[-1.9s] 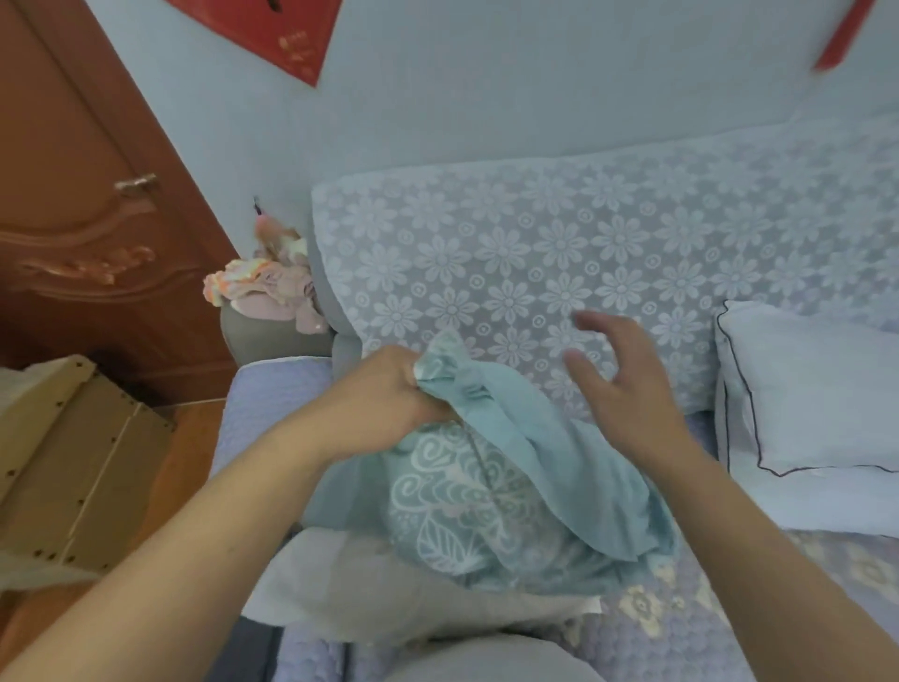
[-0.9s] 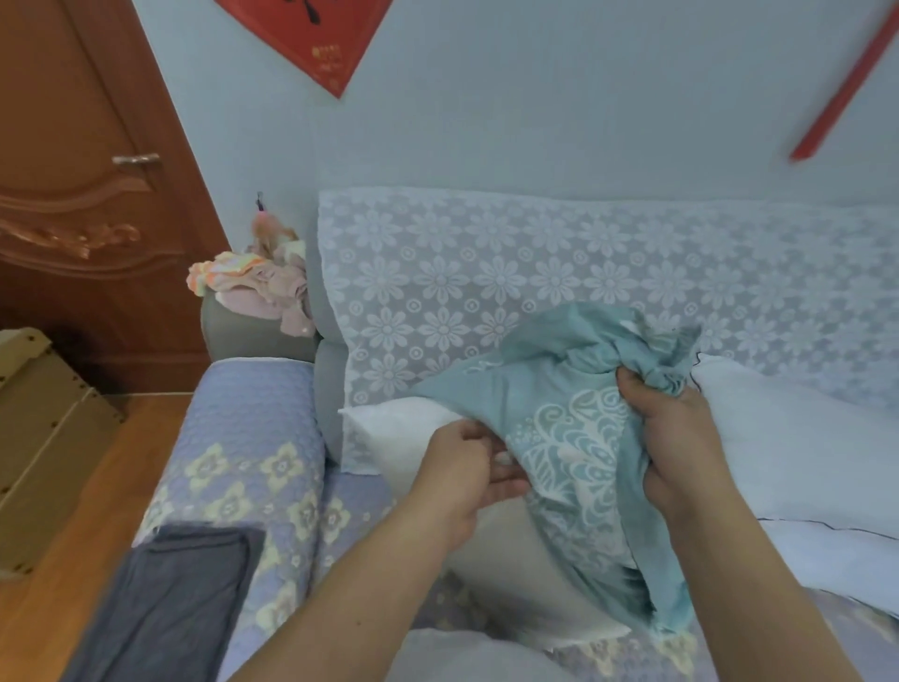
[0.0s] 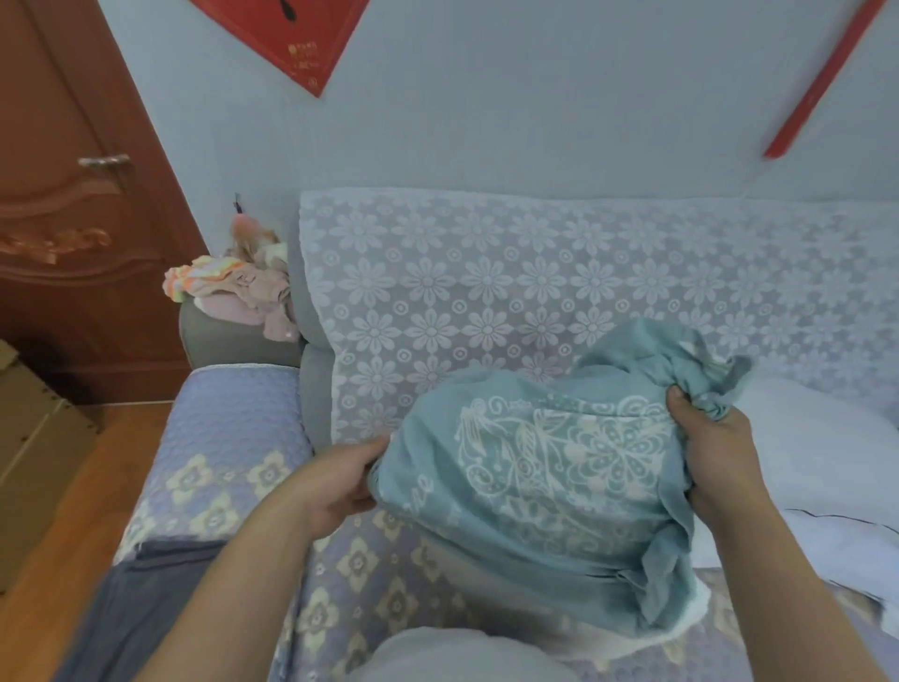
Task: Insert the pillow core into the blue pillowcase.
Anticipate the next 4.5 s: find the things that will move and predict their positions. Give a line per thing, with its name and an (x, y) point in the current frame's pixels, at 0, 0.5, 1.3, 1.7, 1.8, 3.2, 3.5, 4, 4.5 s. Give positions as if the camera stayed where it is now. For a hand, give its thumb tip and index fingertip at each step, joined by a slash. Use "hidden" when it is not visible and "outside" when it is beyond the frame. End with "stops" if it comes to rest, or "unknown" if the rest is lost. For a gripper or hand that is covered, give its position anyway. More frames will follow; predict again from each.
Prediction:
blue pillowcase with white floral print: (555, 478) (544, 429) (495, 450) (500, 506) (504, 520) (483, 434) (492, 420) (452, 478) (377, 551)
plain white pillow core: (541, 612) (547, 600) (446, 585) hidden hidden (454, 573) (459, 569) (573, 554) (521, 519)
left hand: (395, 435)/(411, 452) (296, 440)/(314, 426) (371, 406)/(355, 378) (422, 413)/(410, 439) (427, 450)/(408, 460) (386, 489)/(388, 500) (349, 405)/(369, 408) (351, 426)/(352, 435) (322, 578)/(305, 591)
right hand: (668, 385)/(655, 382) (706, 337)/(693, 354) (609, 356)/(592, 364) (608, 405)/(584, 397) (607, 409)/(586, 399) (587, 367)/(581, 368) (608, 324)/(595, 328) (404, 620)/(405, 598) (410, 516)/(404, 517)

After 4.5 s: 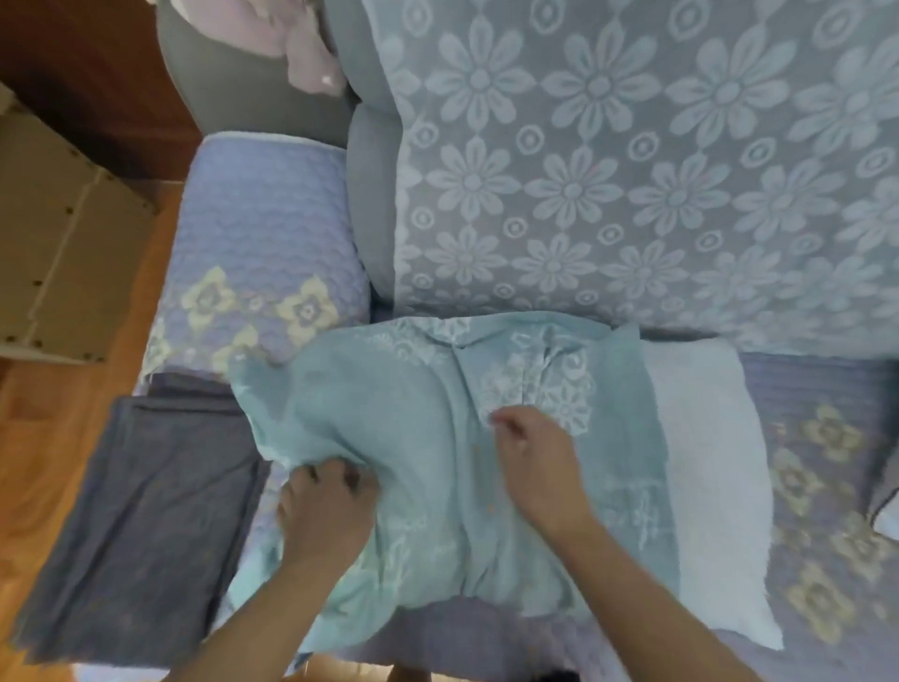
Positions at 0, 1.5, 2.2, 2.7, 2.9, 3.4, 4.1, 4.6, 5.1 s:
blue pillowcase with white floral print: (449, 457) (471, 452) (502, 466) (477, 495) (472, 487) (495, 465) (534, 565) (656, 484) (544, 439)
plain white pillow core: (702, 478) (713, 458) (743, 489) (726, 442) (715, 485) (737, 390) (885, 611) outside (787, 482)
left hand: (371, 473)/(351, 477) (383, 427)/(352, 433) (304, 390)/(291, 414) (346, 485)/(325, 467) (363, 444)/(337, 429) (390, 488)/(360, 492) (493, 441)/(474, 427) (489, 426)/(456, 401) (453, 563)/(441, 512)
right hand: (505, 427)/(496, 422) (605, 453)/(647, 473) (724, 605)/(734, 647) (609, 385)/(637, 359) (569, 345)/(607, 352) (621, 356)/(624, 362) (713, 600)/(714, 596) outside (645, 526)/(685, 507)

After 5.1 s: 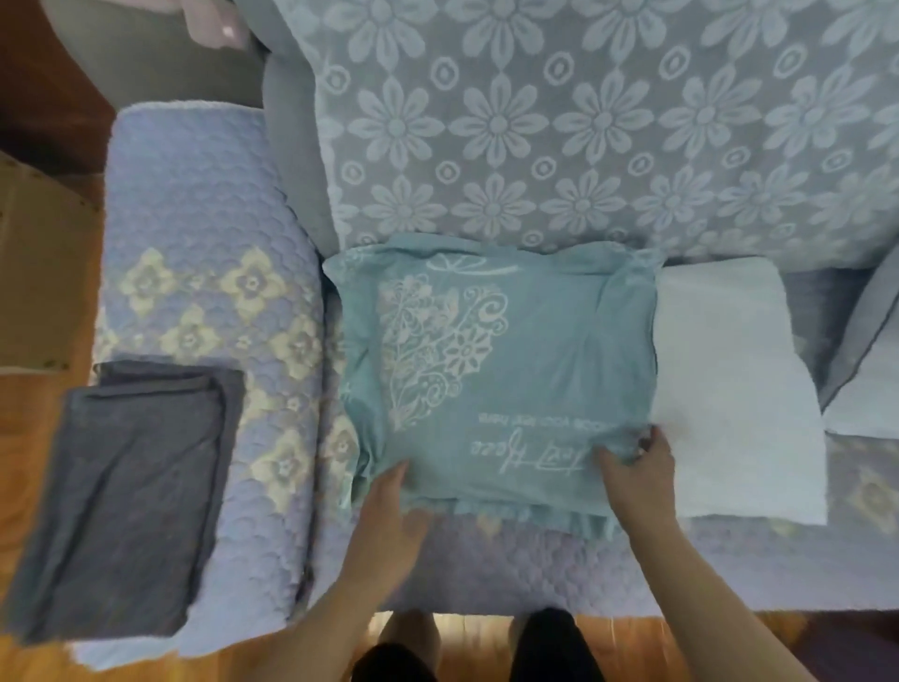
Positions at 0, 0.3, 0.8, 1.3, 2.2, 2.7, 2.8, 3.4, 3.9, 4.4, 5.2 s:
blue pillowcase with white floral print: (499, 380) (498, 375) (495, 375) (478, 395) (481, 408) (479, 406) (479, 409) (467, 418) (458, 429) (444, 428) (438, 414)
plain white pillow core: (730, 391) (704, 404) stops
left hand: (423, 506)/(407, 462) (413, 464)/(409, 465) (456, 495)/(462, 502) (521, 490)/(528, 484) (457, 463)/(418, 479) (429, 499)/(432, 495) (457, 492)/(463, 492) (460, 488)/(469, 491) (479, 480)/(492, 480) (446, 479)/(451, 497) (477, 467)/(481, 464)
right hand: (597, 446)/(635, 426) (586, 456)/(585, 463) (556, 444)/(557, 432) (500, 470)/(492, 470) (525, 498)/(523, 480) (525, 497)/(545, 435) (497, 514)/(488, 490) (528, 494)/(570, 469) (518, 497)/(491, 495) (487, 482)/(483, 453) (459, 492)/(465, 419)

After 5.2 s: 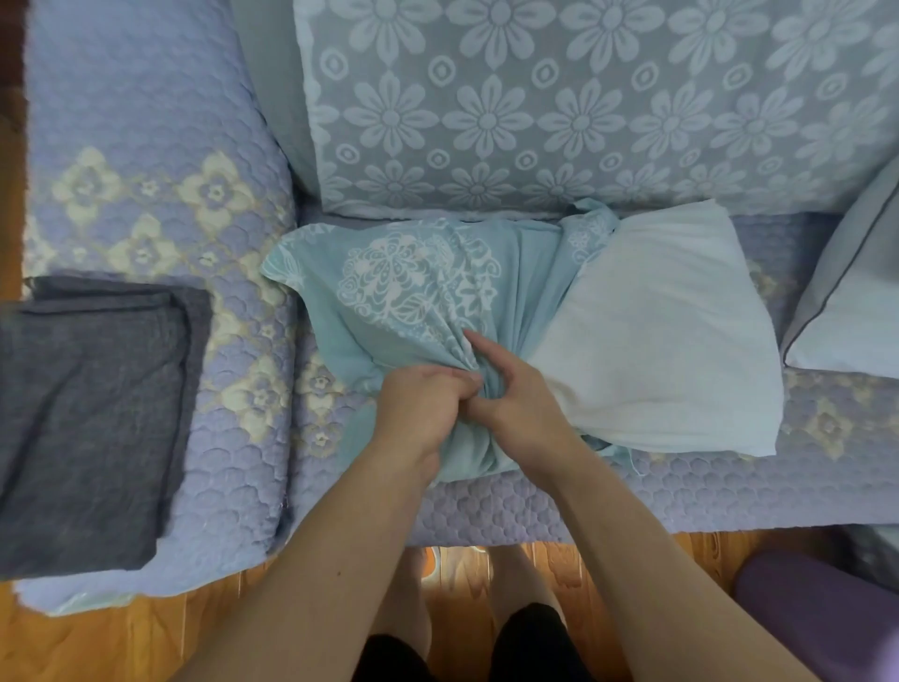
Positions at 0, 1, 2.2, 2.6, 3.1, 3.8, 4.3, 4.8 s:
blue pillowcase with white floral print: (435, 323) (436, 347) (476, 321) (474, 324) (472, 334) (472, 331) (512, 310) (507, 304)
left hand: (476, 380)/(481, 374) (380, 409)/(374, 418) (347, 333)/(333, 359) (358, 396)/(379, 410) (369, 316)/(351, 311) (355, 302)/(340, 307) (448, 264)/(424, 241) (408, 353)/(362, 347)
right hand: (458, 403)/(463, 330) (474, 385)/(463, 357) (646, 391)/(641, 400) (595, 355)/(586, 381) (586, 379)/(579, 391) (549, 304)/(590, 235) (651, 234)/(648, 242) (619, 227)/(644, 206)

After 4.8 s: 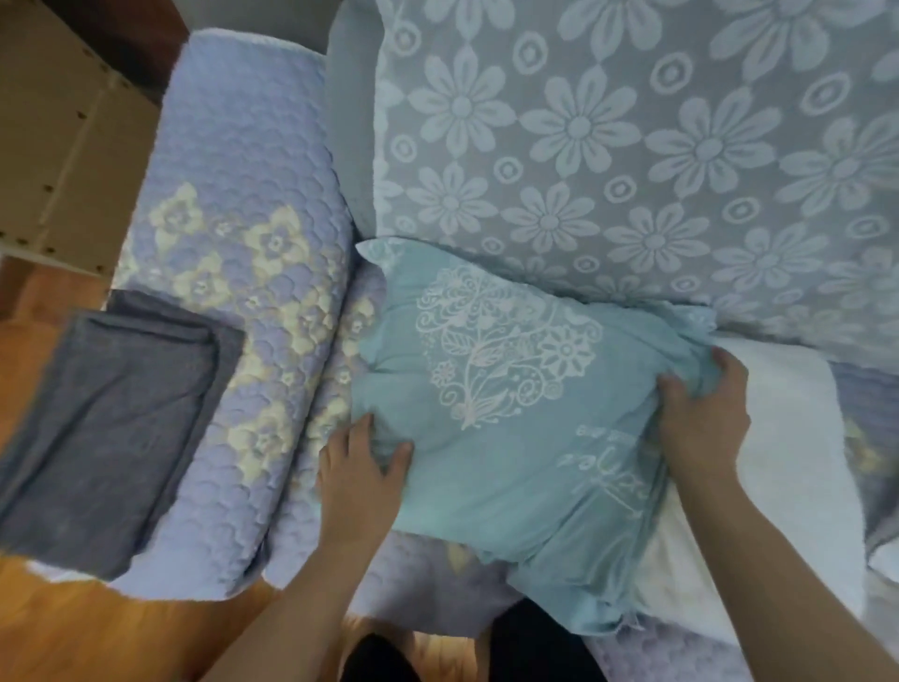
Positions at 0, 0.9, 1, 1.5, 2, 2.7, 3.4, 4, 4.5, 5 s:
blue pillowcase with white floral print: (520, 422) (516, 448) (513, 449) (550, 442) (566, 442) (630, 511) outside hidden outside outside
plain white pillow core: (766, 478) (766, 478) (766, 478) (766, 478) (766, 478) (827, 555) (789, 444) hidden hidden hidden
left hand: (405, 442)/(367, 420) (434, 514)/(424, 461) (454, 505)/(447, 451) (510, 441)/(496, 387) (484, 408)/(454, 368) (786, 488)/(765, 455) (416, 448)/(401, 420) unknown
right hand: (668, 373)/(707, 354) (676, 507)/(723, 488) (673, 422)/(728, 414) (743, 374)/(793, 351) (779, 390)/(815, 382) (723, 666)/outside outside unknown

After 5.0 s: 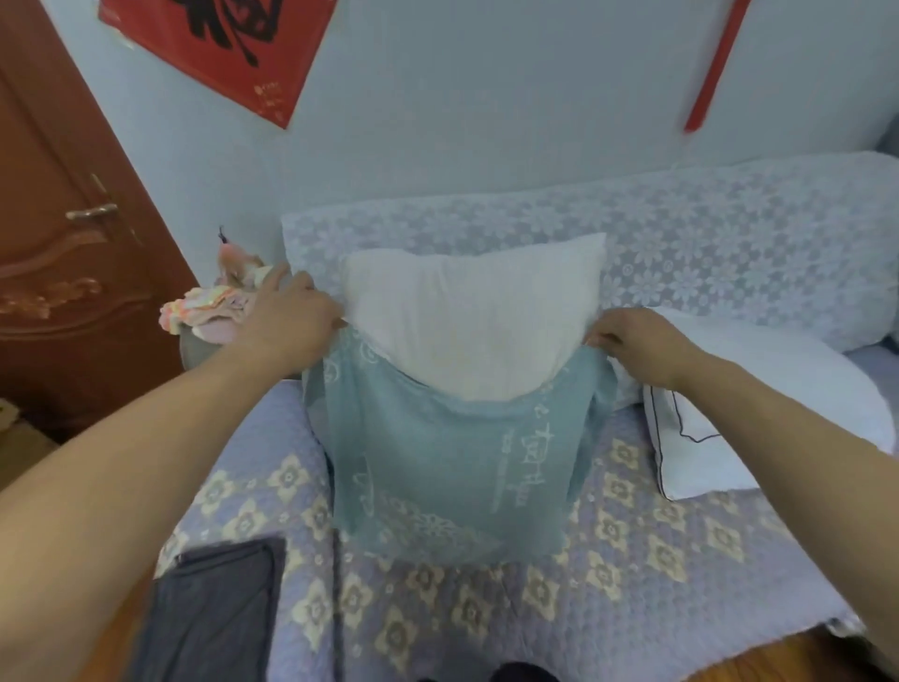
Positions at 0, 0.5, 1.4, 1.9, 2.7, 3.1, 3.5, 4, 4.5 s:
blue pillowcase with white floral print: (457, 464) (464, 458) (477, 531) (479, 529) (475, 536) (453, 559) (457, 563) (485, 466) (513, 363)
plain white pillow core: (475, 323) (481, 303) (540, 645) (527, 644) (526, 662) (556, 670) (585, 676) (493, 612) (471, 546)
left hand: (335, 319)/(332, 330) (313, 324)/(315, 341) outside/(393, 679) (463, 604)/(450, 624) (453, 615)/(443, 624) outside outside/(431, 675) (396, 462)/(391, 475) (411, 386)/(380, 394)
right hand: (600, 337)/(599, 352) (626, 342)/(629, 363) (623, 589)/(623, 608) (535, 580)/(545, 532) (582, 627)/(584, 627) (574, 615)/(569, 612) (596, 600)/(567, 592) (609, 445)/(615, 454) (594, 336)/(617, 349)

